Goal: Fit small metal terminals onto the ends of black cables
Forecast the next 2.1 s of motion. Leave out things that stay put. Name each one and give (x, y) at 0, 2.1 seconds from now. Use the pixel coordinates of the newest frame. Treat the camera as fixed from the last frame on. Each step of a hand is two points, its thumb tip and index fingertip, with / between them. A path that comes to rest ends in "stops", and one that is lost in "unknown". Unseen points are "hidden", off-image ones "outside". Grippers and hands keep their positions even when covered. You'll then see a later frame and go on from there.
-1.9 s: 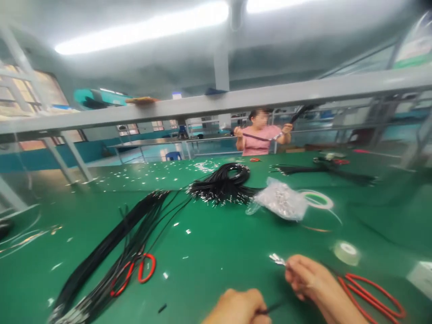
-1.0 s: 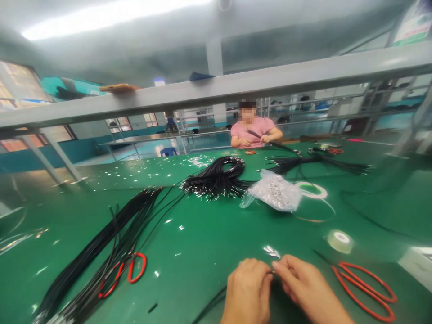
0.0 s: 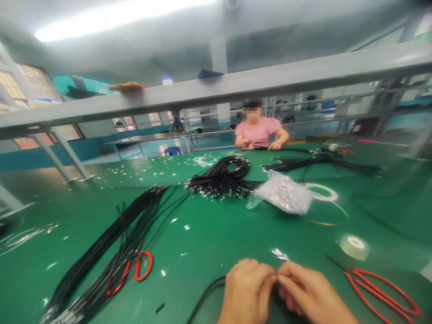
left hand: (269, 277)/(276, 282) (263, 272)/(269, 277)
right hand: (275, 274)/(282, 292) (282, 262)/(283, 279)

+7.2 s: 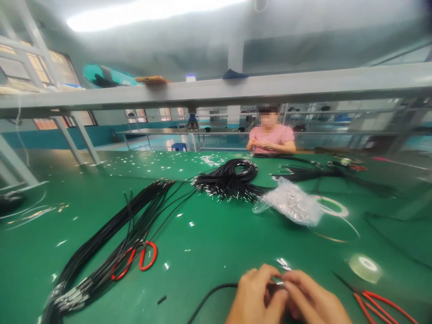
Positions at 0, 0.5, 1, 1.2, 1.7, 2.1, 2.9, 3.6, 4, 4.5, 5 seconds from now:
small metal terminal: hidden hidden hidden hidden (284, 263) (286, 263) (285, 276) (283, 278) (284, 280) (284, 281) (282, 282)
left hand: (278, 292)/(283, 284) (273, 284)/(279, 291) (277, 286)/(287, 295) (275, 280)/(283, 290) (279, 281)/(283, 289) (285, 278)/(283, 283) (283, 275)/(277, 278) (286, 276)/(279, 280) (283, 280)/(280, 283) (275, 283)/(284, 289) (272, 286)/(281, 291)

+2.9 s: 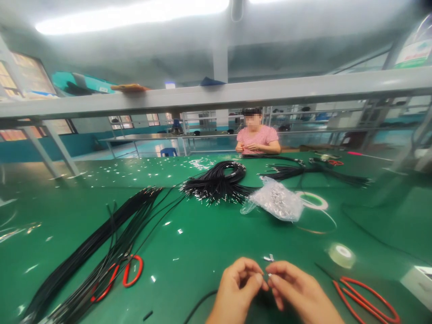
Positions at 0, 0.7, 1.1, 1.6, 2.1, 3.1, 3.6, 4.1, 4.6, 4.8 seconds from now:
small metal terminal: (268, 275) (266, 278) (267, 279) (268, 280) (265, 282) (265, 288) (267, 282) stops
left hand: (266, 275)/(262, 278) (268, 276)/(263, 280) (267, 280)/(265, 283) (260, 284)/(269, 289) (258, 286)/(266, 291) (260, 291)/(267, 295) (262, 286)/(272, 291) (263, 286)/(272, 292) (262, 285)/(270, 297) (263, 286)/(270, 298)
right hand: (271, 274)/(265, 274) (268, 275)/(265, 277) (269, 276)/(266, 278) (269, 279)/(266, 275) (266, 279)/(266, 285) (263, 280)/(265, 292) (268, 275)/(267, 286) (269, 278)/(267, 283) stops

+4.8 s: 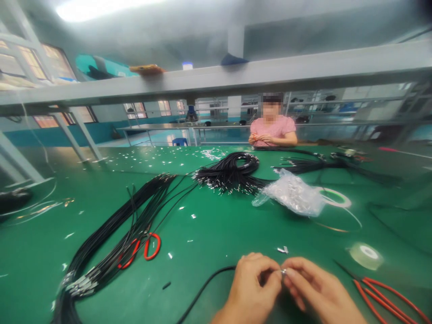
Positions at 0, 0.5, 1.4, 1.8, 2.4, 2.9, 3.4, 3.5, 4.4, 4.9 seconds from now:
left hand: (277, 273)/(285, 285) (276, 271)/(285, 280) (277, 273)/(285, 284) (276, 271)/(284, 283) (278, 270)/(284, 278) (279, 269)/(282, 271) (277, 267)/(285, 271) (276, 269)/(287, 276) (278, 266)/(283, 274) (277, 267)/(281, 274)

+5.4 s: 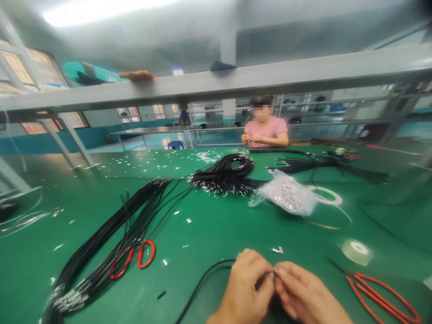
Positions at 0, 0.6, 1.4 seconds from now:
left hand: (269, 274)/(277, 287) (270, 271)/(279, 281) (266, 277)/(276, 276)

